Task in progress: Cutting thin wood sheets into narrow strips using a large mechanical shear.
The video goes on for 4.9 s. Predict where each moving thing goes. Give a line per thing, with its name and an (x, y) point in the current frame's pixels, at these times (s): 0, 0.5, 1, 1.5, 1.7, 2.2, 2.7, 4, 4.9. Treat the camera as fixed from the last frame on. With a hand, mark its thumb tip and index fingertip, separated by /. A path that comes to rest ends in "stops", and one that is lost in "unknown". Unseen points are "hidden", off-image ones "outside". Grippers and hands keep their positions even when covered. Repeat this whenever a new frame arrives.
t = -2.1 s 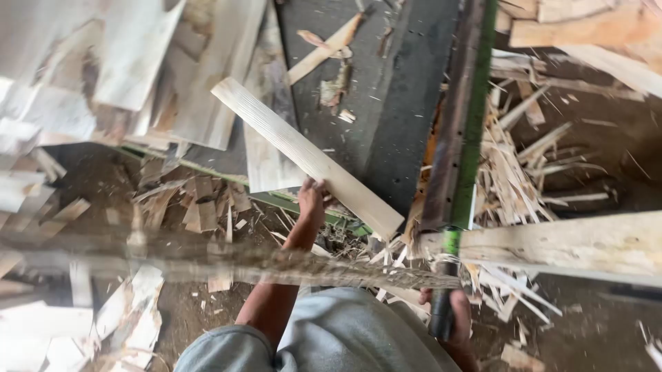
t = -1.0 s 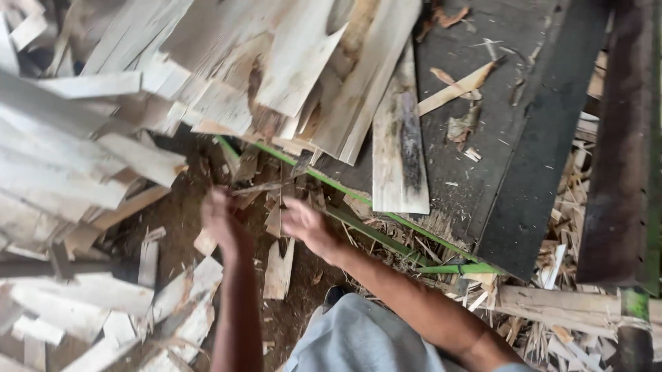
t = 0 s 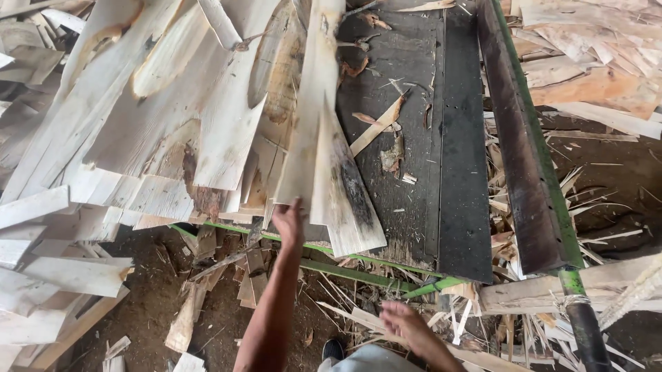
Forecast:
long pale veneer sheet: (313, 93) (350, 168) (401, 202) (439, 193) (482, 188) (490, 193) (488, 193) (482, 181) (471, 163)
green shear blade lever with black handle: (528, 150) (528, 150) (528, 150) (528, 150) (528, 150) (528, 150) (539, 165) (524, 158) (503, 163)
left hand: (297, 198)/(291, 196) (380, 317)/(375, 317) (378, 276)/(363, 257) (446, 253)/(421, 240) (479, 248)/(454, 238) (440, 276)/(433, 258) (450, 276)/(441, 250) (458, 270)/(451, 246) (455, 242)/(448, 222)
right hand: (384, 313)/(382, 306) (362, 270)/(378, 251) (424, 303)/(421, 283) (450, 306)/(460, 286) (482, 310)/(487, 284) (499, 324)/(495, 325) (576, 333)/(571, 309) (552, 332)/(547, 320) (536, 329)/(534, 310)

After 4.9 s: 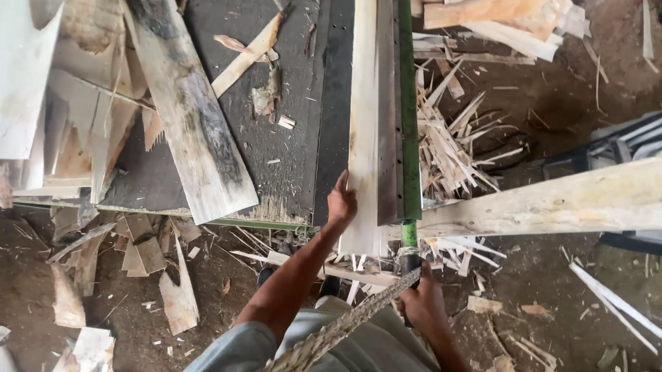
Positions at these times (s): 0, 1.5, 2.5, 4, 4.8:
long pale veneer sheet: (363, 103) (337, 100) (240, 144) (315, 161) (308, 157)
green shear blade lever with black handle: (398, 103) (411, 97) (402, 86) stops
left hand: (350, 193)/(345, 171) (315, 210)/(289, 177) (173, 239)/(181, 226) (198, 278)/(198, 268) (108, 216)/(103, 206)
right hand: (402, 286)/(407, 266) (401, 284)/(412, 266) (288, 228)/(301, 212) (429, 88)/(434, 60) (306, 174)/(309, 129)

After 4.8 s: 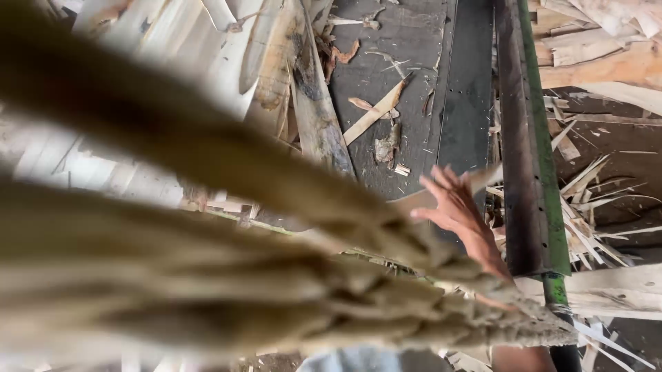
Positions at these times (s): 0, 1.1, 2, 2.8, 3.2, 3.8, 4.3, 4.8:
long pale veneer sheet: (419, 199) (260, 183) (314, 156) (344, 145) (362, 177) (244, 57) (399, 129) (452, 139)
left hand: (260, 234)/(255, 226) (301, 233)/(303, 228) (351, 229)/(351, 219) (274, 217)/(275, 226) (204, 292)/(204, 292) (360, 214)/(356, 197) (402, 149)/(401, 142) (445, 179)/(444, 173)
right hand: (416, 214)/(421, 176) (399, 311)/(397, 310) (417, 314)/(409, 302) (375, 187)/(393, 146) (386, 169)/(399, 141) (312, 122)/(315, 122) (409, 286)/(412, 267) (448, 318)/(463, 286)

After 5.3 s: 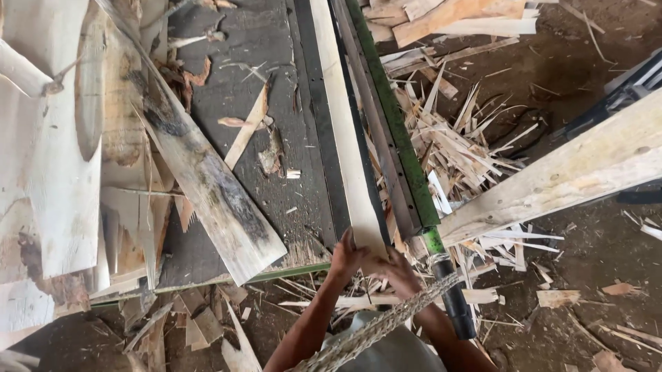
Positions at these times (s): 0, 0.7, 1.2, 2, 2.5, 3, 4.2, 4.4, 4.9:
long pale veneer sheet: (343, 119) (340, 111) (344, 121) (347, 134) (345, 130) (341, 164) (320, 155) (314, 147) (228, 218)
green shear blade lever with black handle: (388, 124) (379, 131) (373, 136) (376, 144) (372, 146) (378, 148) (363, 134) stops
left hand: (368, 248)/(353, 224) (365, 211)/(345, 184) (365, 205)/(349, 178) (361, 202)/(345, 175) (363, 205)/(341, 185) (356, 246)/(357, 241) (343, 240)/(340, 236) (339, 239)/(338, 234) (284, 303)/(281, 297)
right hand: (376, 260)/(373, 253) (427, 301)/(440, 263) (418, 294)/(429, 260) (426, 291)/(437, 257) (415, 294)/(426, 267) (419, 283)/(418, 269) (396, 302)/(392, 295) (388, 302)/(385, 295) (338, 308)/(336, 301)

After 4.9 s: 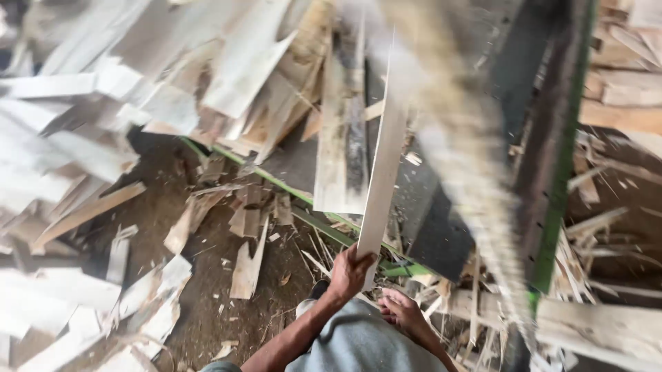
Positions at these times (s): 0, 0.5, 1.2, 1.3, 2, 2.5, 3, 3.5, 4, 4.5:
long pale veneer sheet: (385, 160) (181, 119) hidden hidden hidden hidden hidden hidden hidden hidden
cracked veneer offcut with tapered tip: hidden hidden hidden hidden (493, 221) (492, 210) (485, 223) (573, 216) (653, 173) (441, 168)
left hand: (374, 255)/(370, 249) (252, 212)/(247, 203) (345, 235)/(336, 216) (356, 241)/(348, 226) (429, 256)/(432, 236) (428, 260)/(434, 236) (427, 262)/(435, 237) (434, 258)/(440, 237) (590, 242)/(588, 224) (371, 249)/(373, 242)
right hand: (386, 297)/(383, 291) (342, 279)/(339, 272) (360, 307)/(357, 300) (362, 309)/(361, 307) (431, 328)/(449, 338) (456, 323)/(457, 322) (461, 307)/(459, 313) (537, 325)/(537, 321) (540, 309)/(535, 295) (516, 310)/(517, 299)

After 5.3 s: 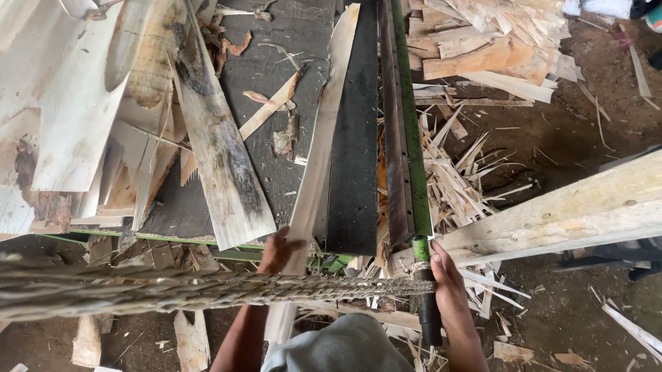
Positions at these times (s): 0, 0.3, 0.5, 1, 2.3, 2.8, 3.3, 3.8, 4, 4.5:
cracked veneer offcut with tapered tip: (317, 165) (304, 198) (298, 223) (261, 176) (334, 161) (336, 180) (343, 187) (334, 183) (344, 184) (366, 190)
green shear blade lever with black handle: (403, 129) (413, 131) (420, 133) (420, 138) (418, 143) (427, 140) stops
left hand: (306, 244)/(297, 242) (275, 250)/(272, 240) (261, 255)/(264, 242) (246, 180)/(239, 172) (333, 184)/(333, 183) (338, 200)/(334, 196) (353, 208)/(345, 200) (336, 189)/(342, 191) (348, 197)/(354, 198) (366, 220)/(362, 223)
right hand: (437, 258)/(435, 245) (437, 284)/(446, 246) (417, 296)/(449, 241) (418, 291)/(441, 245) (413, 275)/(422, 268) (436, 281)/(400, 265) (356, 281)/(356, 274) (369, 320)/(368, 317) (372, 323)/(369, 324) (375, 301)/(376, 281)

